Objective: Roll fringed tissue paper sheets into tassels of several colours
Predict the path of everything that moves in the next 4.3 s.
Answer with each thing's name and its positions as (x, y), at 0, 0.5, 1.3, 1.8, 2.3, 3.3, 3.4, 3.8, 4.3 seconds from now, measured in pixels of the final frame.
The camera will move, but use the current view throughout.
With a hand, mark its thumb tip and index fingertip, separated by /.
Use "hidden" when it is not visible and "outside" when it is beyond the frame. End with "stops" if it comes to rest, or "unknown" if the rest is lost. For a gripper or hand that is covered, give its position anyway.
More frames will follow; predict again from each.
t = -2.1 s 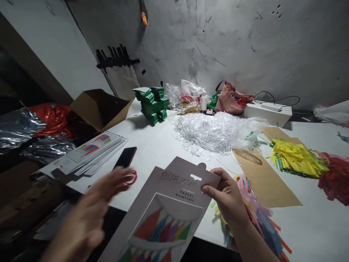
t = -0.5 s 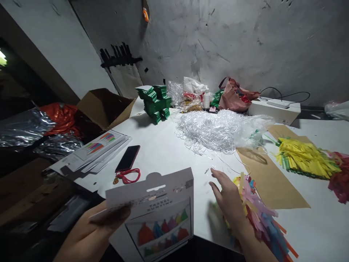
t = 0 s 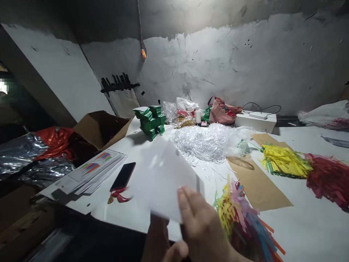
white tassel bunting card packet: (164, 180) (172, 236) (191, 238) (191, 255) (187, 231) (196, 226) (206, 234) (207, 247) (206, 241)
left hand: (175, 215)/(156, 185) (157, 224)/(165, 219) (189, 234)/(180, 197) (176, 226)/(180, 222) unknown
right hand: (187, 212)/(177, 191) (191, 207)/(180, 189) (190, 225)/(205, 234) (194, 226)/(187, 228) (200, 218)/(204, 224) (218, 234)/(217, 218) (221, 227)/(220, 212) (226, 224)/(225, 208) (229, 222)/(233, 216)

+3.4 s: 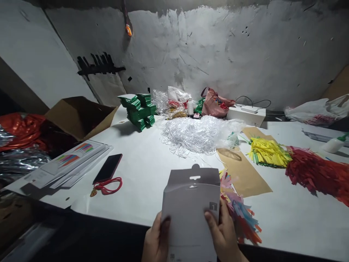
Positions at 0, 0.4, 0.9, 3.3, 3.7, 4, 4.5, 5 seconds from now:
white tassel bunting card packet: (192, 222) (192, 235) (191, 229) (191, 223) (191, 228) (193, 239) (195, 242) (193, 248)
left hand: (166, 219)/(170, 220) (163, 213)/(163, 197) (161, 215)/(155, 212) unknown
right hand: (206, 215)/(206, 201) (211, 213)/(211, 197) (214, 210)/(218, 204) (215, 205)/(214, 207) (217, 208)/(217, 211) (219, 210)/(218, 209) (221, 208)/(220, 215) (220, 210)/(218, 215)

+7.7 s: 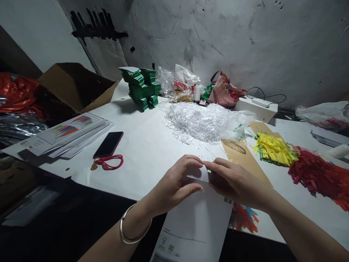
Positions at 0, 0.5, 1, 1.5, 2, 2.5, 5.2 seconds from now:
white tassel bunting card packet: (194, 222) (194, 221) (192, 217) (191, 218) (187, 219) (185, 222) (176, 233)
left hand: (201, 186)/(204, 170) (202, 186)/(206, 170) (200, 177)/(208, 170) (202, 176)/(208, 170) (203, 176)/(209, 170) (205, 178)/(211, 170) unknown
right hand: (213, 182)/(199, 168) (212, 182)/(206, 176) (212, 182)/(213, 178) (211, 182)/(213, 179) (209, 183)/(215, 180) (208, 185)/(218, 183) (213, 208)/(208, 192)

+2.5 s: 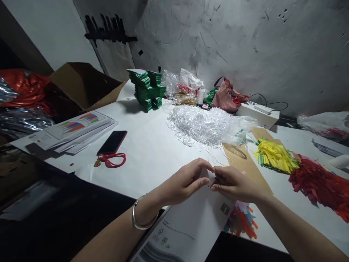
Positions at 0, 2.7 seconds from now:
white tassel bunting card packet: (187, 222) (176, 233)
right hand: (209, 187)/(220, 185) (213, 210)/(208, 194)

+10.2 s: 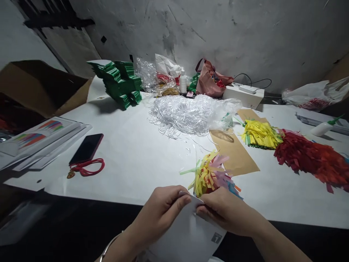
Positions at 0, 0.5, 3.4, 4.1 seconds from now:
white tassel bunting card packet: (185, 239) (186, 242) hidden (223, 151)
brown sheet of round clear stickers: (233, 152) (233, 152) (240, 147) (251, 136)
right hand: (197, 211)/(212, 217) (201, 214)/(213, 216) (252, 169)/(253, 166) (255, 160)/(252, 158)

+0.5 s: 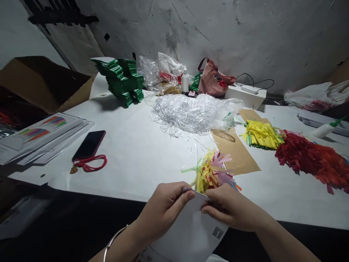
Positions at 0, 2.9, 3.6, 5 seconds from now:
white tassel bunting card packet: (188, 237) hidden (224, 150) (211, 142)
brown sheet of round clear stickers: (235, 152) (242, 146) (252, 135) (253, 138)
right hand: (203, 211)/(215, 213) (252, 168)/(254, 165) (256, 159)/(253, 157) (259, 158)/(256, 156)

